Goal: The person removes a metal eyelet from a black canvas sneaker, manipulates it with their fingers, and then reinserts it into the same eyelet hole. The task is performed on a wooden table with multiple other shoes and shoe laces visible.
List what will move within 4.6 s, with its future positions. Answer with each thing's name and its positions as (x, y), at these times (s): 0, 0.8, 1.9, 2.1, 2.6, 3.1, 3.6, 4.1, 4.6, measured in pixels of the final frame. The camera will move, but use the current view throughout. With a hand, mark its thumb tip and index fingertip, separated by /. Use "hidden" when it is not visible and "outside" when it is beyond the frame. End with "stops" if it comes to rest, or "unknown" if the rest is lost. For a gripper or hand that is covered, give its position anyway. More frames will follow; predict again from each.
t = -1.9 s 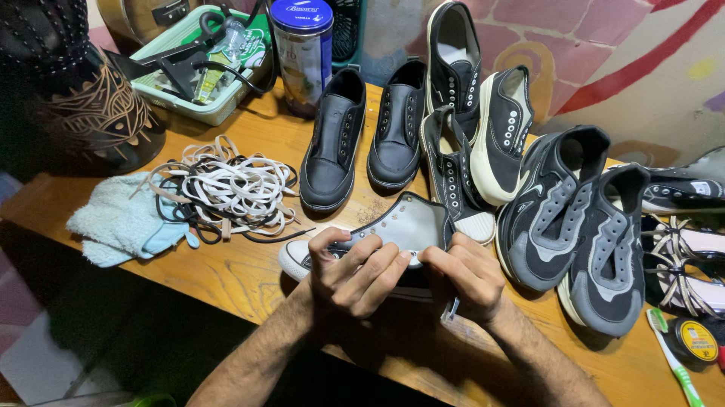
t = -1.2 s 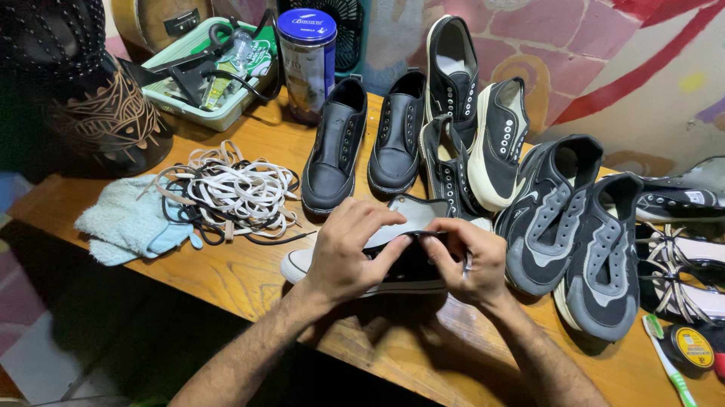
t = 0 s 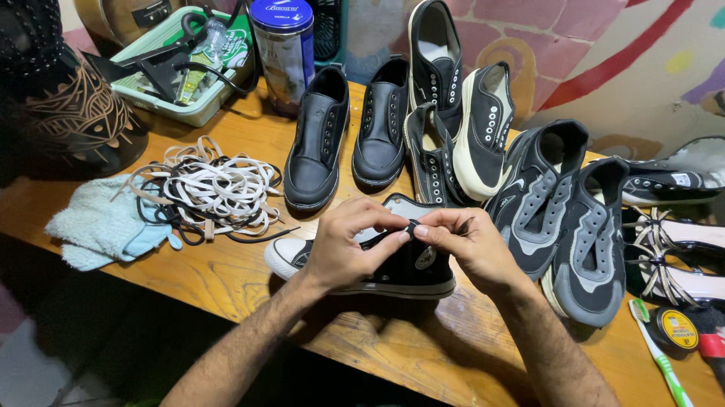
black high-top canvas sneaker with white toe cap: (367, 260) (369, 270) (376, 259) (370, 261) (371, 262) (370, 266) (356, 268) (353, 257) (353, 248)
small metal eyelet: (410, 230) (407, 229) (415, 218) (414, 220) (415, 218) (415, 223) (405, 228) (395, 220) (386, 212)
left hand: (402, 236)/(401, 223) (404, 240)/(394, 228) (412, 229)/(408, 214) (410, 230)/(405, 216) (409, 233)/(404, 217) (394, 234)/(411, 225) (389, 237)/(394, 226) (380, 214)/(356, 215) (375, 212)/(349, 217)
right hand: (421, 231)/(412, 234) (417, 233)/(411, 233) (423, 220)/(414, 223) (419, 223)/(412, 226) (420, 222)/(412, 225) (419, 228)/(413, 228) (412, 229)/(409, 224) (426, 224)/(420, 215) (404, 226)/(399, 216)

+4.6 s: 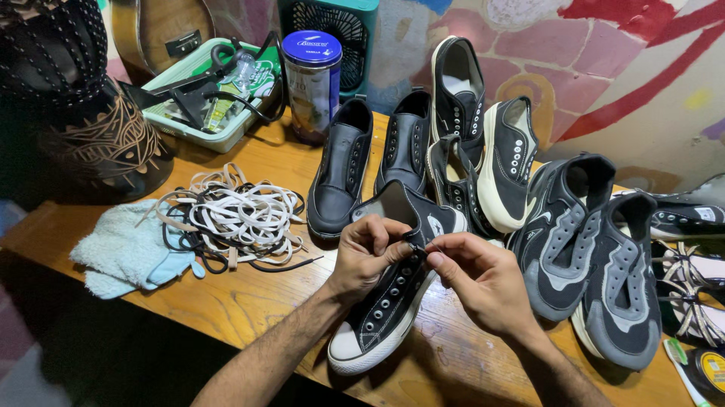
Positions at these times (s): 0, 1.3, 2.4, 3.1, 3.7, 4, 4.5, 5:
small metal eyelet: (417, 248) (399, 237) (400, 231) (405, 240) (405, 240) (404, 239) (403, 245) (398, 237)
left hand: (406, 247)/(380, 251) (388, 241)/(386, 229) (388, 232)/(383, 218) (389, 239)/(365, 233) (389, 240)/(365, 237) (390, 240)/(370, 239) (393, 244)/(363, 247) (389, 236)/(362, 243)
right hand: (435, 262)/(428, 251) (405, 246)/(410, 236) (413, 237)/(407, 229) (419, 249)/(411, 241) (419, 247)/(410, 239) (416, 247)/(409, 240) (415, 251)/(413, 254) (409, 246)/(407, 241)

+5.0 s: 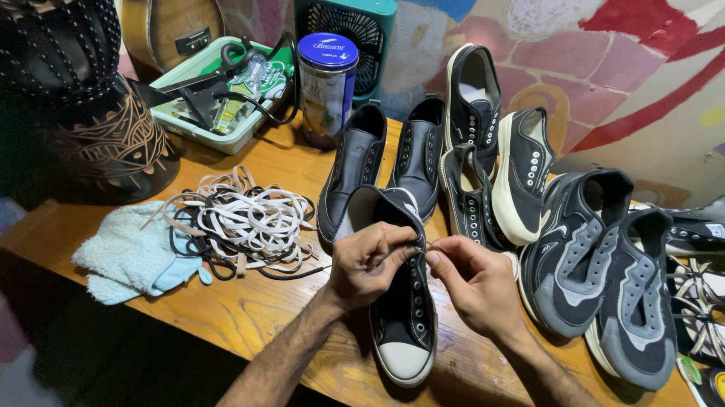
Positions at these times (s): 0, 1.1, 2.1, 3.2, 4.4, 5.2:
black high-top canvas sneaker with white toe cap: (399, 289) (400, 290) (402, 288) (405, 291) (403, 285) (417, 294)
small metal eyelet: (421, 250) (426, 251) (420, 247) (421, 246) (435, 259) (444, 267)
left hand: (412, 248)/(385, 255) (416, 252)/(386, 258) (413, 245)/(387, 254) (412, 247)/(394, 230) (426, 259)/(407, 254) (441, 271)/(443, 259)
right hand: (431, 259)/(429, 254) (439, 259)/(433, 256) (427, 257)/(433, 248) (434, 263)/(431, 246) (446, 270)/(446, 260) (456, 283)/(453, 264)

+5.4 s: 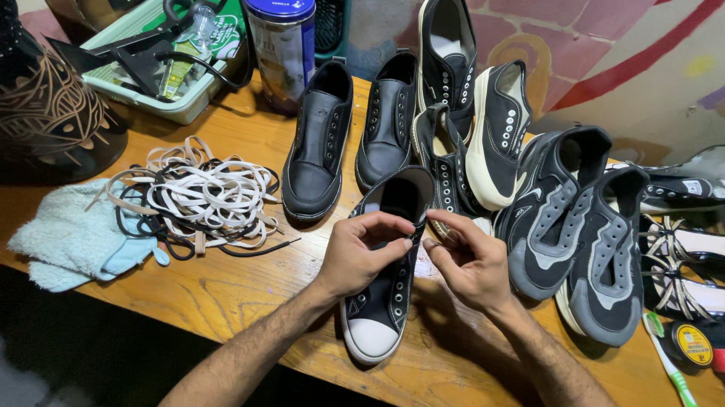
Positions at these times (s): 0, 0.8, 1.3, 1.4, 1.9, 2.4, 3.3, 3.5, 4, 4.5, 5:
black high-top canvas sneaker with white toe cap: (383, 271) (391, 274) (394, 283) (392, 282) (425, 242) stops
small metal eyelet: (415, 237) (424, 227) (430, 228) (435, 225) (462, 206) (569, 211) (583, 191) (573, 191) (575, 189) (577, 189) (558, 177)
left hand: (408, 244)/(411, 230) (415, 245)/(418, 228) (430, 240)/(425, 228) (421, 202)/(413, 197) (447, 207)/(457, 198) (544, 224)/(555, 202) (566, 190)/(577, 181) (561, 190)/(572, 183) (564, 189)/(572, 178) (568, 192)/(567, 179) (544, 172)/(564, 175)
right hand: (429, 244)/(431, 216) (429, 228)/(430, 217) (432, 230)/(431, 222) (424, 235)/(426, 230) (490, 232)/(483, 209) (577, 226)/(597, 215) (595, 212)/(588, 197) (591, 212)/(581, 197) (588, 207)/(583, 195) (577, 206)/(579, 198) (584, 210)/(566, 200)

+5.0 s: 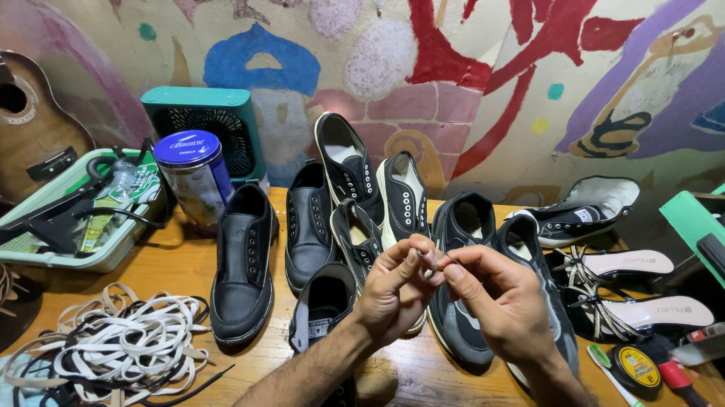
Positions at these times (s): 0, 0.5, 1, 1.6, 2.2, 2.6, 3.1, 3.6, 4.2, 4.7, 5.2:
right hand: (454, 274)/(441, 268) (442, 274)/(431, 267) (434, 268)/(434, 262) (437, 271)/(428, 267) (442, 267)/(432, 269) (435, 266)/(429, 267) stops

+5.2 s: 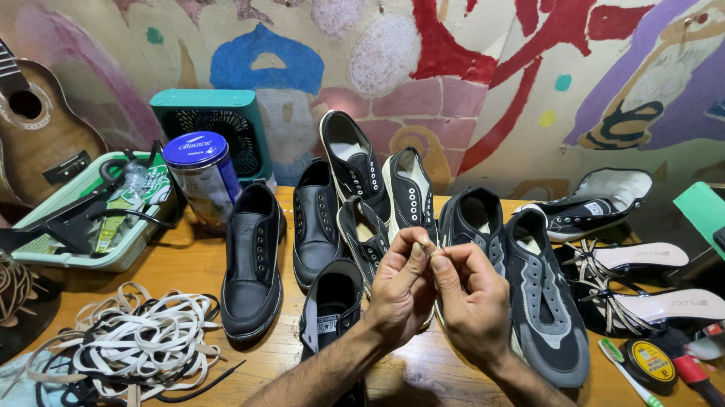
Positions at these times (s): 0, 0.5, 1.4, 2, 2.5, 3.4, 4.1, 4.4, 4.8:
small metal eyelet: (428, 250) (430, 251) (430, 249) (427, 233) (435, 250) (443, 281) (441, 288) stops
left hand: (417, 246)/(423, 240) (419, 246)/(425, 241) (419, 245)/(424, 240) (416, 236)/(422, 228) (425, 265)/(424, 245) (431, 291)/(431, 274) (433, 299)/(437, 285) (429, 293)/(431, 279) (429, 295)/(431, 279)
right hand: (437, 262)/(435, 264) (440, 260)/(433, 262) (434, 260)/(441, 262) (460, 235)/(448, 233) (458, 261)/(447, 246) (463, 293)/(450, 280) (459, 297)/(448, 290) (452, 295)/(443, 285) (453, 298)/(445, 288)

